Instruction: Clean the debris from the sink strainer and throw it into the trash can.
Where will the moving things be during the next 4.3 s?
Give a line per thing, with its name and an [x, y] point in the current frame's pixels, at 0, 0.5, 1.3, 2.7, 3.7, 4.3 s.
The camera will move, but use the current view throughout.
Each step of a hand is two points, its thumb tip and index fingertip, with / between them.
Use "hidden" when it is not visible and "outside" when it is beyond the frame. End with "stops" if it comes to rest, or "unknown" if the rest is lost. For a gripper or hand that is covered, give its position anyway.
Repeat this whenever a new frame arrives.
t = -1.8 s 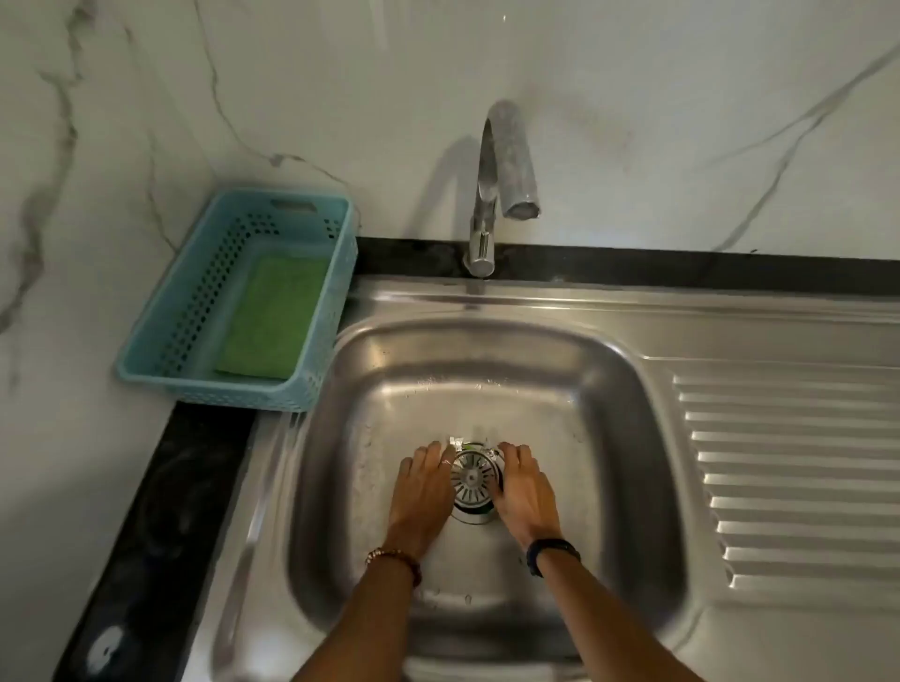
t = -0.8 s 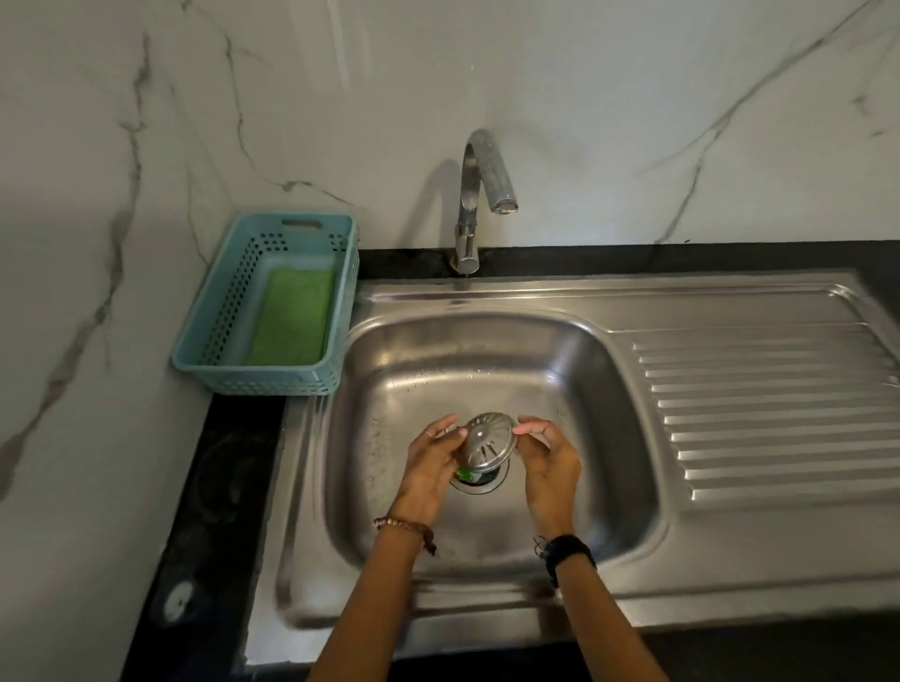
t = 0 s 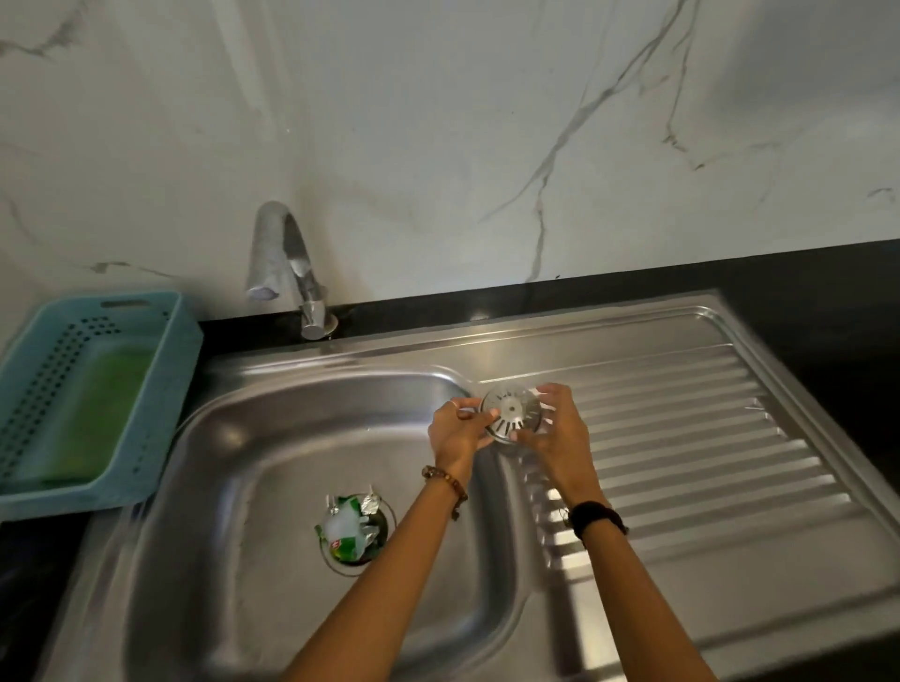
round metal sink strainer: [510, 411] [523, 392] stops
bunch of green and clear wrapper scraps: [350, 525] [350, 525] [353, 525] [281, 656] outside outside
left hand: [496, 413]/[484, 406] [512, 392]/[495, 389] [334, 532]/[324, 523] outside outside outside
right hand: [505, 427]/[528, 393] [529, 407]/[551, 375] [372, 531]/[380, 540] [282, 666]/outside outside outside

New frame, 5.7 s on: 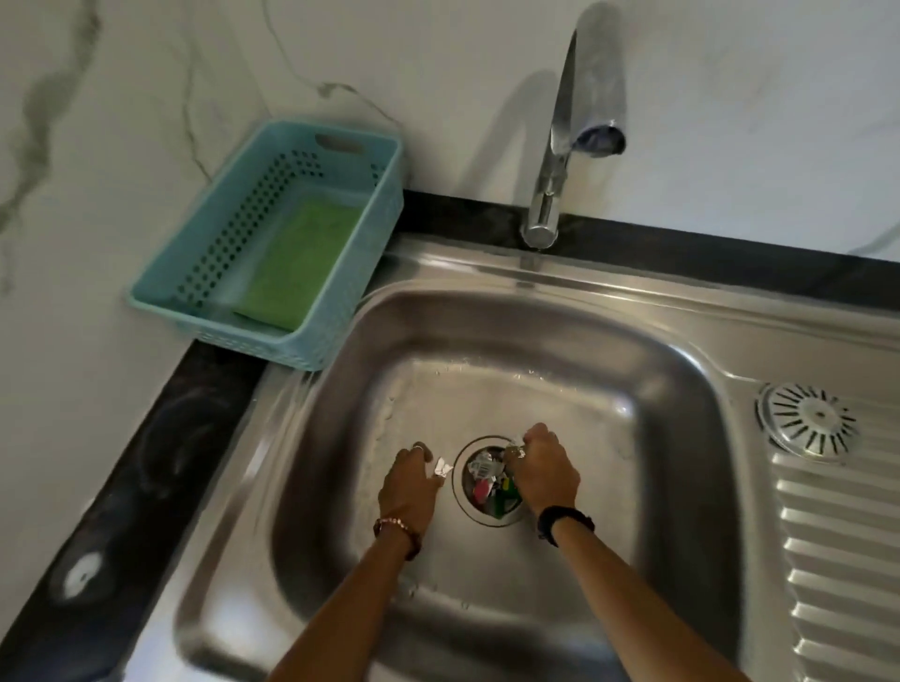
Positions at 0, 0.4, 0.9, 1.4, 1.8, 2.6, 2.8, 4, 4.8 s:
silver and yellow wrapper scraps: [515, 451] [515, 435] outside outside outside hidden hidden hidden hidden
green and white wrapper scraps: [501, 501] [501, 501] [501, 501] [501, 501] [501, 501] [501, 501] [501, 501] [497, 496] outside
left hand: [443, 468]/[433, 459] [460, 447]/[453, 458] outside outside outside outside [360, 574]/[357, 635] [457, 489]/[459, 489] outside
right hand: [514, 445]/[526, 441] [512, 440]/[513, 444] outside outside outside outside [448, 539]/[427, 567] [497, 488]/[499, 504] outside

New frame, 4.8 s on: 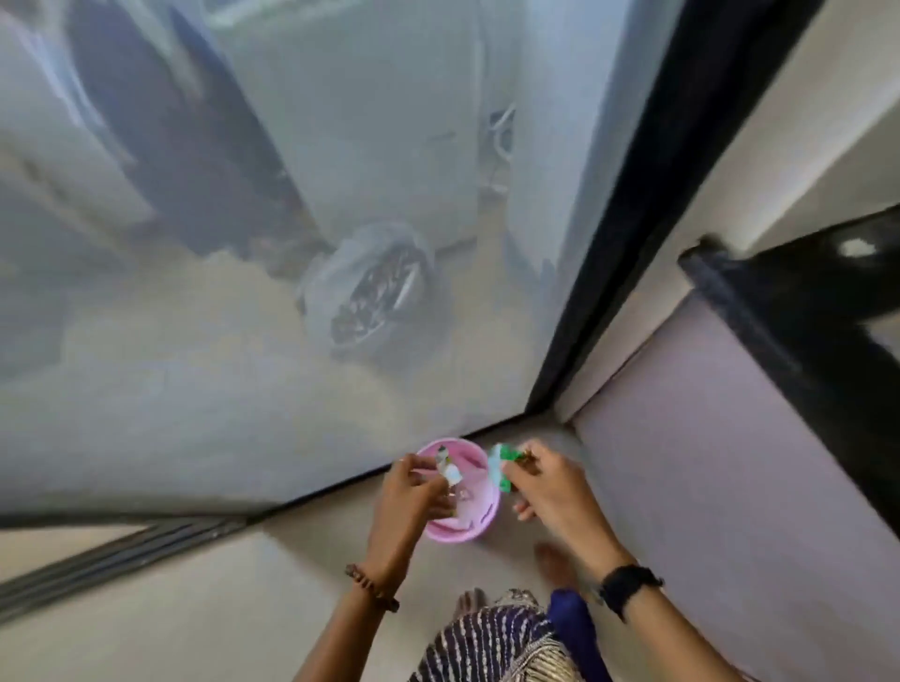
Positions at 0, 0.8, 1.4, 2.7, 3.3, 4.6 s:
green and white wrapper scraps: [499, 467] [449, 477] stops
crumpled silver foil scraps: outside outside outside outside outside [487, 469]
left hand: [440, 483]/[443, 474] [445, 496]/[450, 489] [758, 377]/[786, 380] outside outside [451, 496]/[456, 496]
right hand: [502, 464]/[509, 476] [470, 475]/[466, 481] [826, 367]/[820, 370] outside outside [496, 472]/[516, 463]

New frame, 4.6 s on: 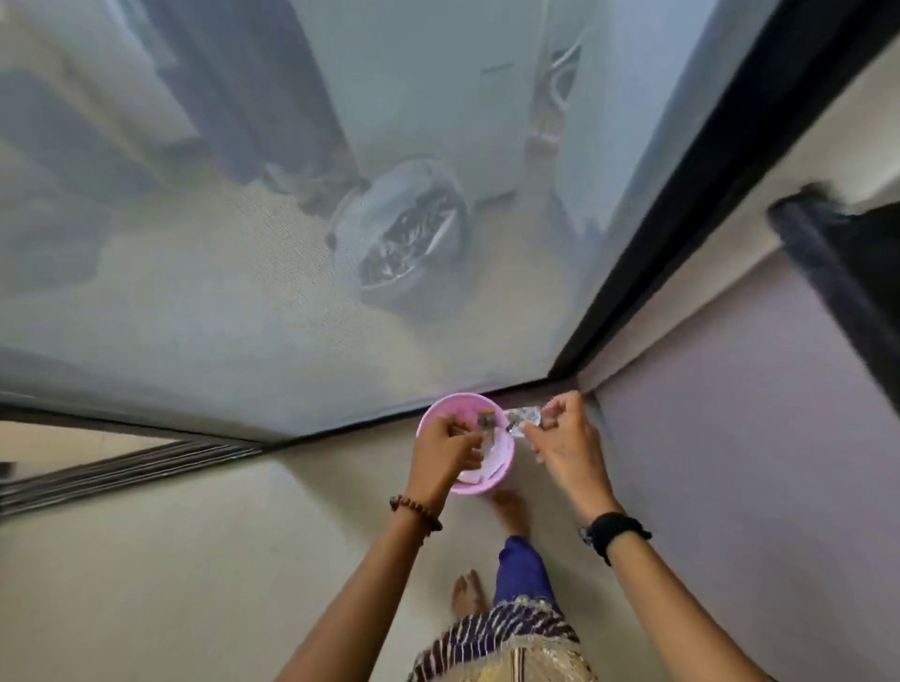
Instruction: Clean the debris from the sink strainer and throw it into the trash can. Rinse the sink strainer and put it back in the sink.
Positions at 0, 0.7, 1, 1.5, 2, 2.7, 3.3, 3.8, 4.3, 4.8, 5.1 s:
crumpled silver foil scraps: [512, 419] [474, 428] hidden hidden hidden hidden hidden hidden hidden hidden hidden
left hand: [471, 442]/[477, 442] [463, 437]/[469, 439] [500, 394]/[508, 405] outside unknown
right hand: [521, 424]/[543, 416] [484, 428]/[485, 433] [528, 388]/[528, 393] outside unknown

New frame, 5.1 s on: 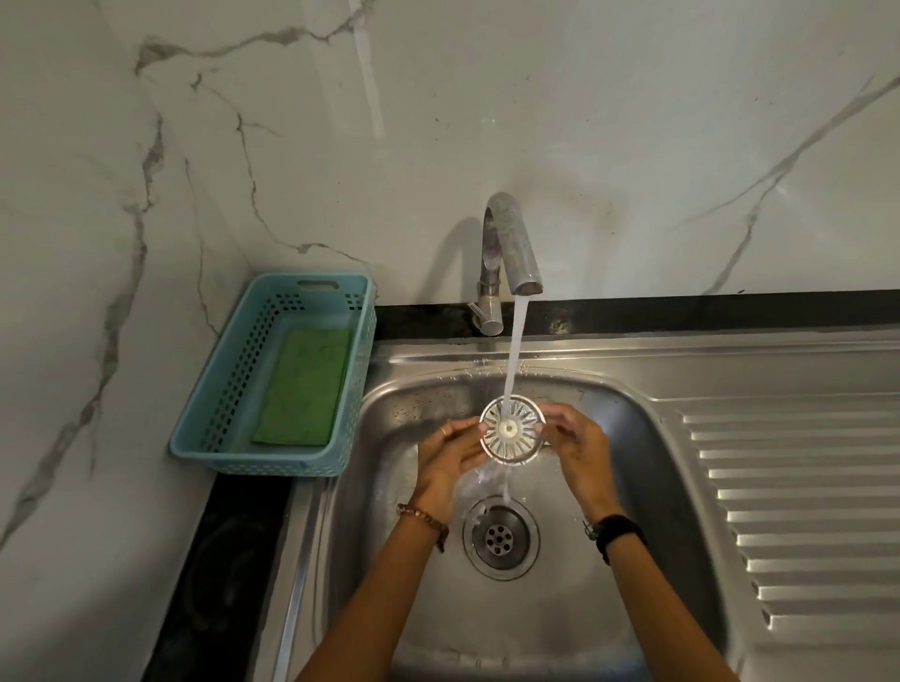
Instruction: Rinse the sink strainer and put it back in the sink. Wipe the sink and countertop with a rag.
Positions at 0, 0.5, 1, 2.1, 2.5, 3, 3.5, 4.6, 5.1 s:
round metal sink strainer: [512, 429] [494, 433] [486, 437] [508, 446] [520, 495] [503, 532] stops
left hand: [486, 430]/[483, 423] [461, 435]/[475, 446] [478, 433]/[465, 407] [491, 489]/[504, 477] [480, 526]/[489, 504] [478, 586]/[458, 508] [476, 588]/[457, 510] [361, 431]/[373, 409] [268, 422]/[273, 449]
right hand: [537, 423]/[531, 412] [516, 419]/[509, 415] [514, 428]/[514, 408] [525, 380]/[524, 383] [534, 487]/[530, 470] [524, 515]/[526, 513] [516, 533]/[518, 514] [400, 415]/[388, 410] [303, 381]/[311, 367]

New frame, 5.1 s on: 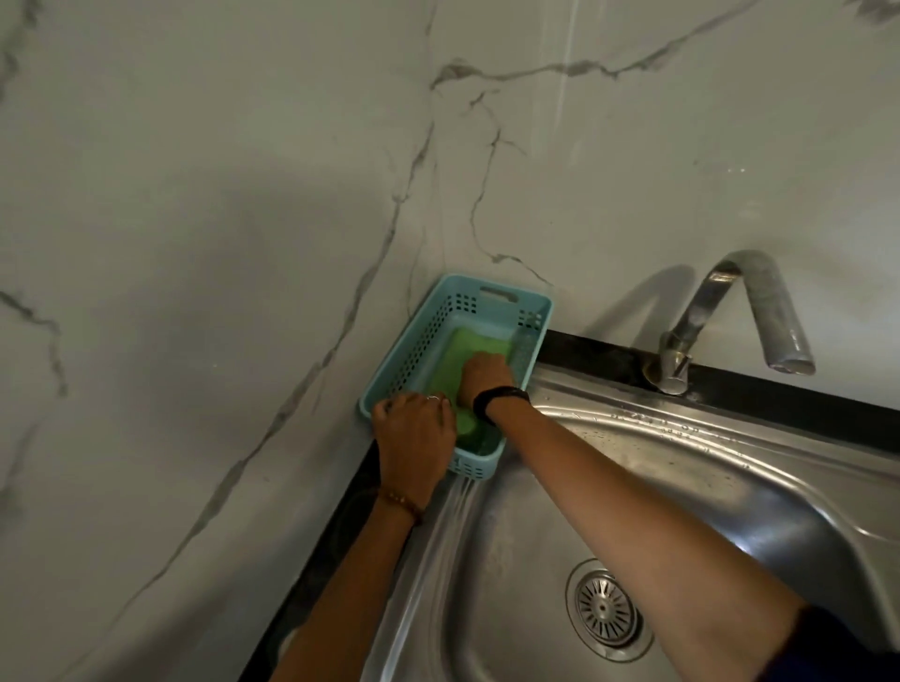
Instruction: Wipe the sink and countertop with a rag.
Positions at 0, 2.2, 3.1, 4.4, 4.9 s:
green rag: [461, 368] [665, 450] [537, 407] [623, 410] [781, 458]
left hand: [437, 410]/[436, 436] [511, 433]/[491, 433] [521, 408]/[499, 404] [576, 461]/[570, 388] [568, 463]/[567, 383]
right hand: [467, 380]/[473, 369] [639, 469]/[653, 455] [482, 440]/[481, 416] [589, 435]/[593, 391] [749, 484]/[758, 438]

